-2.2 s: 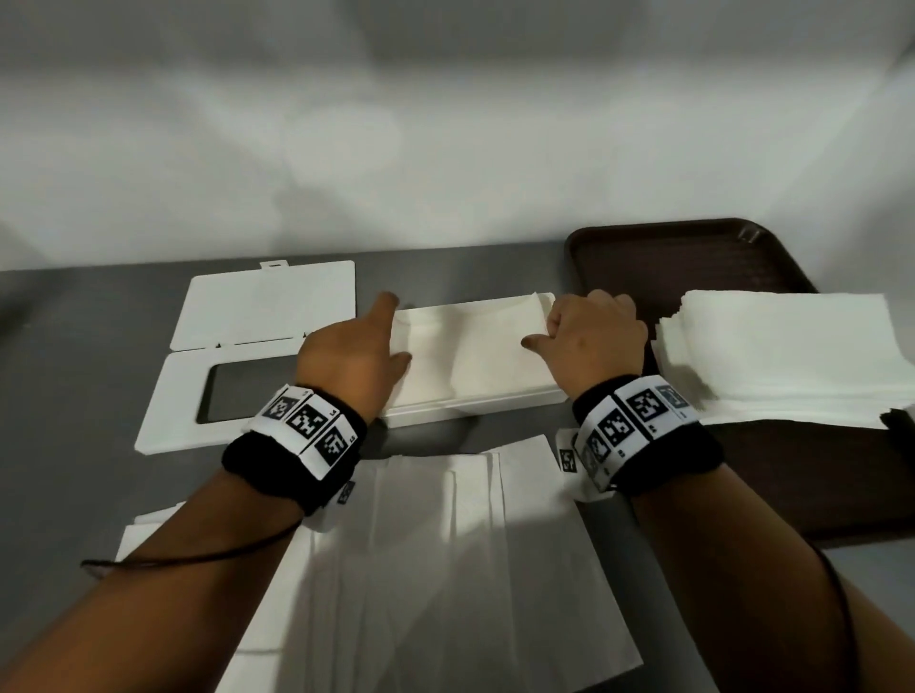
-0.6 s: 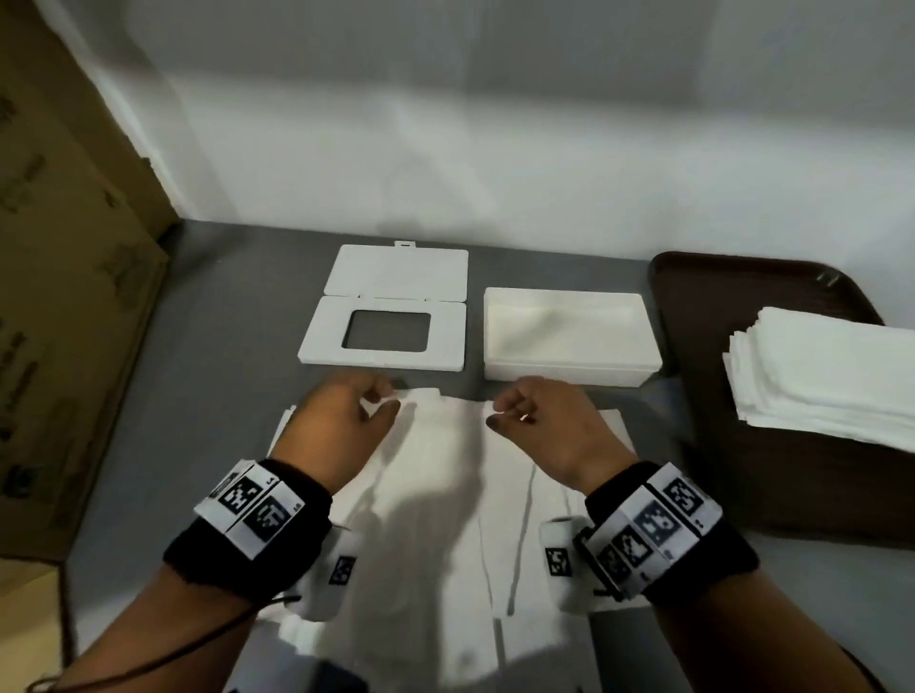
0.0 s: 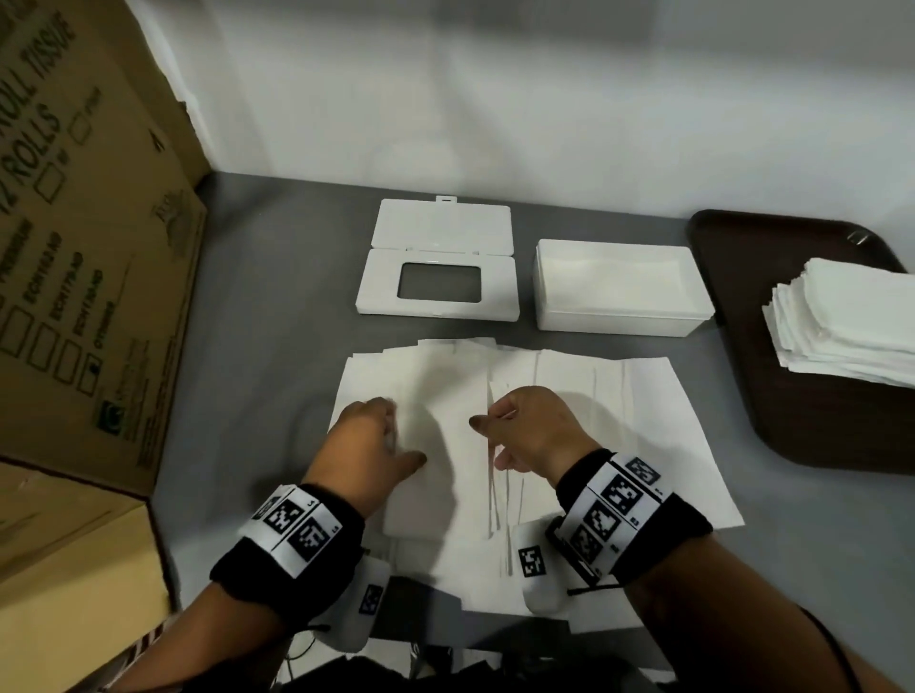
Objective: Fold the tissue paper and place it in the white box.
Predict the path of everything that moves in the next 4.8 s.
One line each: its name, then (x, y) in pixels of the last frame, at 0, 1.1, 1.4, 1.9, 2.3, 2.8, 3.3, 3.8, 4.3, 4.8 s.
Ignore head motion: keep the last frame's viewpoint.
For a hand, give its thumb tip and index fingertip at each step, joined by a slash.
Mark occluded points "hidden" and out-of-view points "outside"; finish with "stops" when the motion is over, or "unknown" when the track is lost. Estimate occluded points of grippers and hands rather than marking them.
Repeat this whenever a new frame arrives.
folded white tissue: (440, 450) (514, 413) (533, 399) (547, 389) (553, 387) (600, 378) (643, 293) (629, 274) (627, 279) (619, 285)
left hand: (423, 457)/(398, 415) (483, 388)/(491, 380) (510, 354)/(516, 373) (503, 340)/(513, 337) (521, 340)/(538, 337) (595, 321)/(577, 354) (576, 312)/(560, 282) (573, 272)/(569, 218) (600, 285)/(600, 261) (608, 280)/(605, 267)
right hand: (476, 416)/(492, 434) (573, 376)/(580, 378) (592, 363)/(596, 360) (603, 350)/(610, 346) (606, 337)/(612, 333) (612, 314)/(605, 302) (721, 258)/(718, 262) (682, 261)/(693, 265) (653, 280)/(660, 259) (644, 292)/(639, 274)

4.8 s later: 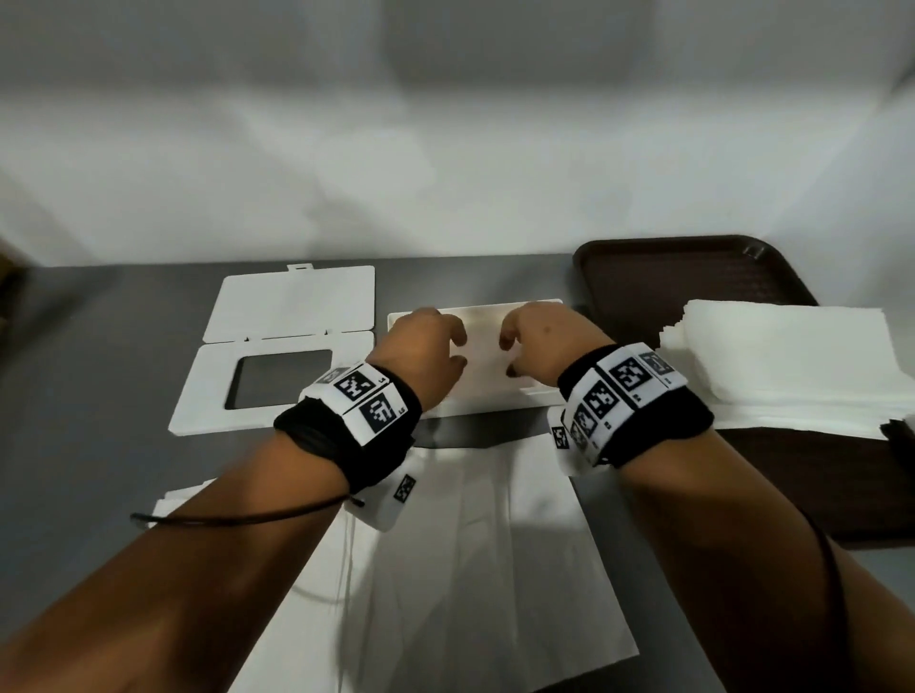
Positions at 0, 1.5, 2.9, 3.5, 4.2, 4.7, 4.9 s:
folded white tissue: hidden (278, 647) (433, 534) (489, 343) (492, 351) (483, 359) (471, 360)
left hand: (463, 357)/(463, 339) (231, 651)/(218, 562) (411, 553)/(415, 497) (408, 345)/(383, 297) (424, 355)/(411, 300) (460, 365)/(456, 349) (446, 363)/(444, 362)
right hand: (508, 365)/(503, 342) (312, 572)/(333, 573) (487, 468)/(481, 474) (576, 325)/(589, 349) (545, 345)/(569, 334) (502, 367)/(521, 346) (493, 371)/(508, 356)

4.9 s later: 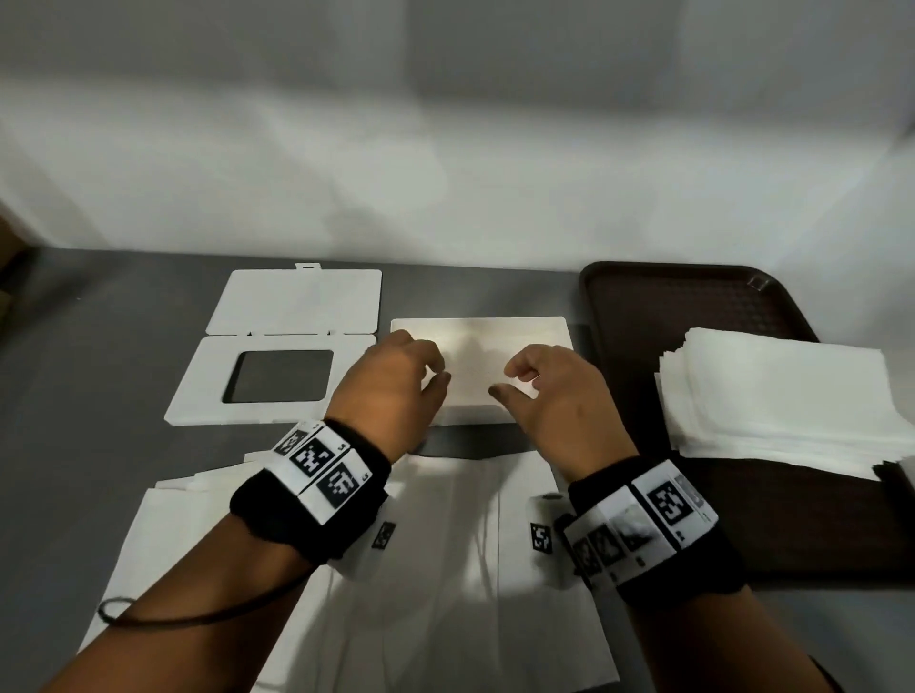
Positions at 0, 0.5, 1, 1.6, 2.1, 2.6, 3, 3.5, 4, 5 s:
folded white tissue: hidden (280, 605) (257, 642) (201, 657) (312, 595) (491, 453) (487, 360) (485, 363) (484, 365) (480, 374)
left hand: (446, 372)/(444, 371) (257, 516)/(249, 513) (241, 627)/(232, 552) (215, 600)/(197, 513) (294, 548)/(303, 559) (406, 491)/(401, 441) (412, 346)/(393, 317) (416, 356)/(409, 310) (465, 388)/(459, 358) (262, 564)/(253, 535)
right hand: (492, 384)/(508, 370) (354, 559)/(371, 541) (298, 572)/(342, 549) (228, 596)/(254, 587) (353, 529)/(370, 517) (594, 414)/(593, 422) (563, 350)/(599, 380) (536, 360)/(562, 370) (504, 375)/(513, 357) (350, 560)/(373, 554)

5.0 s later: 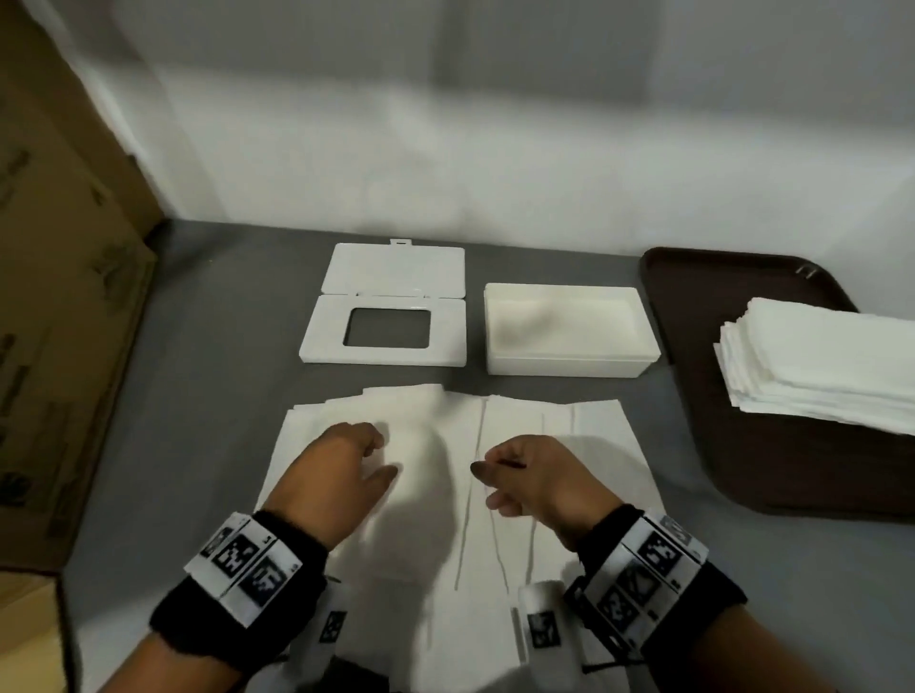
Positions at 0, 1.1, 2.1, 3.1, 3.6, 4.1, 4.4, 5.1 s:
folded white tissue: (422, 500) (418, 478) (570, 330) (561, 328) (572, 326) stops
left hand: (397, 465)/(385, 445) (391, 448)/(358, 392) (501, 290)/(479, 304) (509, 326)/(498, 299) (500, 351)/(488, 347) (386, 454)/(375, 446) (397, 522)/(387, 479) (401, 521)/(392, 480)
right hand: (473, 463)/(484, 466) (446, 435)/(462, 448) (638, 344)/(628, 334) (619, 316)/(641, 314) (585, 337)/(605, 340) (476, 477)/(495, 467) (443, 505)/(488, 493) (458, 492)/(495, 510)

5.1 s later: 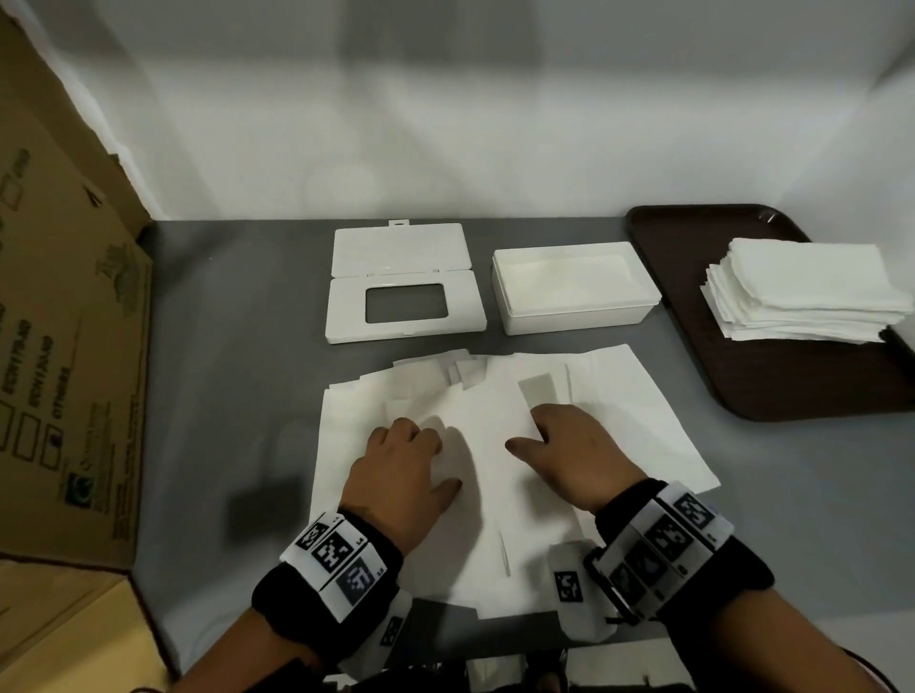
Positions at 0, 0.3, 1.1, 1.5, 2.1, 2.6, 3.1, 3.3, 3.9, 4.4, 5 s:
folded white tissue: (503, 479) (545, 415) (613, 299) (590, 268) (576, 281) stops
folded white tissue: hidden hidden hidden hidden hidden hidden (446, 484) (446, 484) (447, 475) (534, 432) (525, 437)
left hand: (460, 471)/(441, 438) (495, 420)/(472, 394) (576, 250)/(573, 248) (540, 256)/(518, 226) (525, 283)/(508, 234) (519, 331)/(489, 293) (442, 469)/(392, 419) (444, 492)/(395, 429) (445, 478)/(387, 414) (491, 429)/(477, 393) (505, 442)/(493, 408)
right hand: (511, 434)/(552, 441) (556, 393)/(562, 402) (658, 331)/(645, 317) (637, 256)/(646, 266) (616, 269)/(633, 261) (596, 311)/(611, 307) (471, 438)/(487, 426) (452, 439)/(478, 422) (462, 434)/(504, 450) (563, 394)/(595, 409) (551, 398)/(570, 410)

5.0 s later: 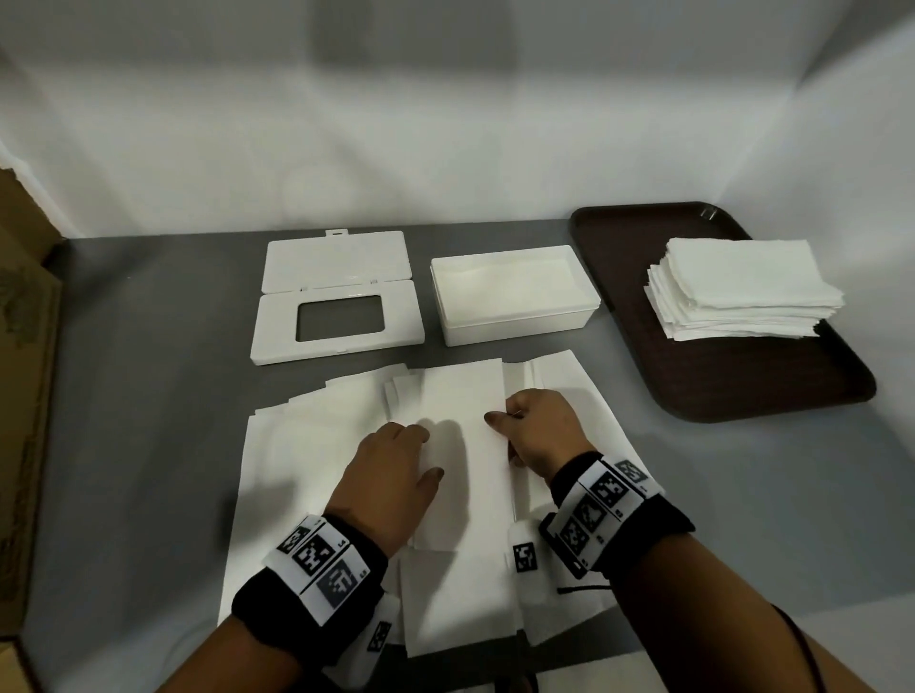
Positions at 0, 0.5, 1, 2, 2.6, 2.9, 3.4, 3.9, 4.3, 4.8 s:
folded white tissue: (465, 454) (468, 457) (467, 445) (505, 387) (523, 269) (518, 277) (522, 280) (513, 290) (516, 292) (526, 282)
left hand: (440, 462)/(429, 426) (440, 466)/(431, 432) (436, 428)/(404, 379) (483, 324)/(469, 296) (474, 255)/(448, 236) (467, 280)/(447, 235) (484, 284)/(475, 257) (509, 312)/(494, 279) (509, 312)/(495, 281) (469, 330)/(467, 323)
right hand: (490, 412)/(508, 424) (492, 437)/(536, 447) (495, 427)/(508, 442) (536, 400)/(534, 402) (579, 280)/(576, 280) (567, 277)/(586, 280) (553, 275)/(559, 243) (528, 287)/(523, 275) (527, 299)/(525, 277) (535, 337)/(538, 328)

